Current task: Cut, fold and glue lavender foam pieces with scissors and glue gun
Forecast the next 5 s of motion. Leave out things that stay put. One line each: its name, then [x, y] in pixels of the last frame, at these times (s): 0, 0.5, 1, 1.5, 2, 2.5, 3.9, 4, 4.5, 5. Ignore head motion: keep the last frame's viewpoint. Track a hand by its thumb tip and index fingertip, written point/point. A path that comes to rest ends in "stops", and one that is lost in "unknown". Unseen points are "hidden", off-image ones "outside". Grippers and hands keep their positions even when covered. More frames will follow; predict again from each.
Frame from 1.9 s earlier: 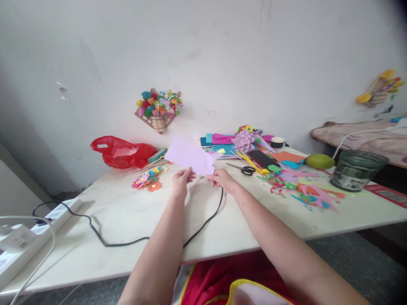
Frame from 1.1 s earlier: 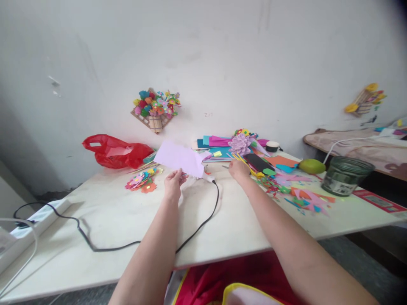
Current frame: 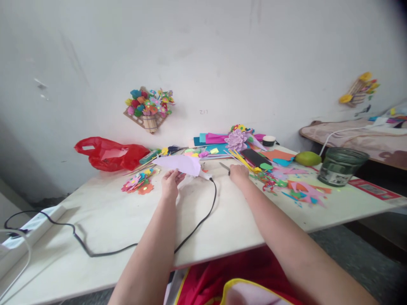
black-handled scissors: [228, 169] [222, 172] [220, 170] [215, 179] [212, 180] stops
right hand: [233, 172]/[232, 170] [226, 175]/[224, 173] [218, 172]/[217, 168] [215, 182]/[216, 186] [211, 182]/[211, 186] [210, 183]/[209, 186] [209, 185]/[210, 188] [209, 185]/[210, 188] [209, 184]/[209, 188] [209, 184]/[212, 189]

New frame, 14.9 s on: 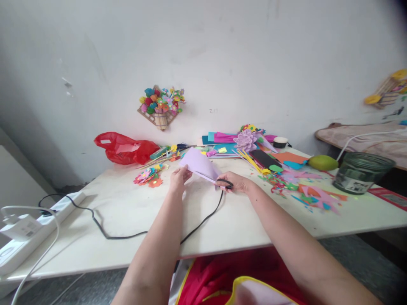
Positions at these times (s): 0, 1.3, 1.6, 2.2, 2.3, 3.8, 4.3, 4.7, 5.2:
right hand: [215, 184]/[216, 188] [214, 184]/[215, 186] [215, 184]/[214, 179] [214, 183]/[214, 186] stops

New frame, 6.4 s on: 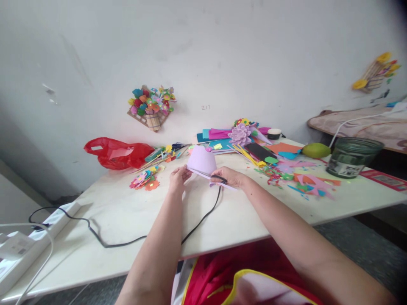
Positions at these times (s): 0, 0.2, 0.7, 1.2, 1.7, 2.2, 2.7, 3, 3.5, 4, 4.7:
left hand: [187, 166]/[187, 167] [186, 166]/[186, 168] [187, 166]/[188, 167] [193, 168]/[193, 169] stops
right hand: [209, 181]/[210, 184] [209, 181]/[210, 185] [209, 181]/[211, 184] [207, 179]/[208, 179] stops

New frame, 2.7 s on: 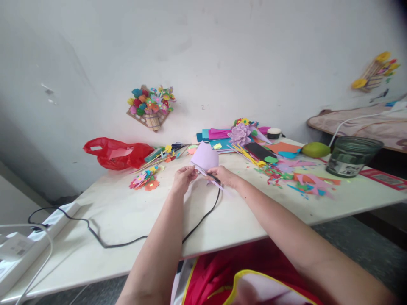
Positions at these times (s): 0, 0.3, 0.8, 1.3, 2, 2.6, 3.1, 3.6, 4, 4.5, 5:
lavender foam sheet: [205, 157] [207, 158] [207, 158] [208, 159] [209, 158] [207, 156] [234, 163] stops
black-handled scissors: [208, 175] [208, 175] [208, 175] [208, 175] [207, 174] [209, 173] [219, 170] [216, 175] [215, 183] stops
narrow lavender foam strip: [212, 180] [212, 181] [212, 181] [213, 182] [215, 185] [212, 180] [211, 178] [210, 178] [209, 181] [200, 174] [195, 170]
left hand: [196, 167]/[194, 170] [196, 168]/[195, 170] [194, 167]/[194, 169] [194, 167]/[193, 169] [195, 168]/[194, 169] [194, 167]/[193, 169] [187, 165]/[187, 166] [188, 165]/[187, 167] [189, 164]/[188, 166] [187, 163]/[189, 166] [173, 165]/[178, 165]
right hand: [204, 179]/[204, 178] [204, 178]/[205, 179] [204, 179]/[205, 180] [204, 179]/[206, 180] [203, 179]/[205, 179] [203, 177]/[204, 175] [219, 172]/[222, 171] [212, 168]/[216, 173] [203, 181]/[208, 185] [205, 180]/[209, 183] [212, 173]/[216, 178]

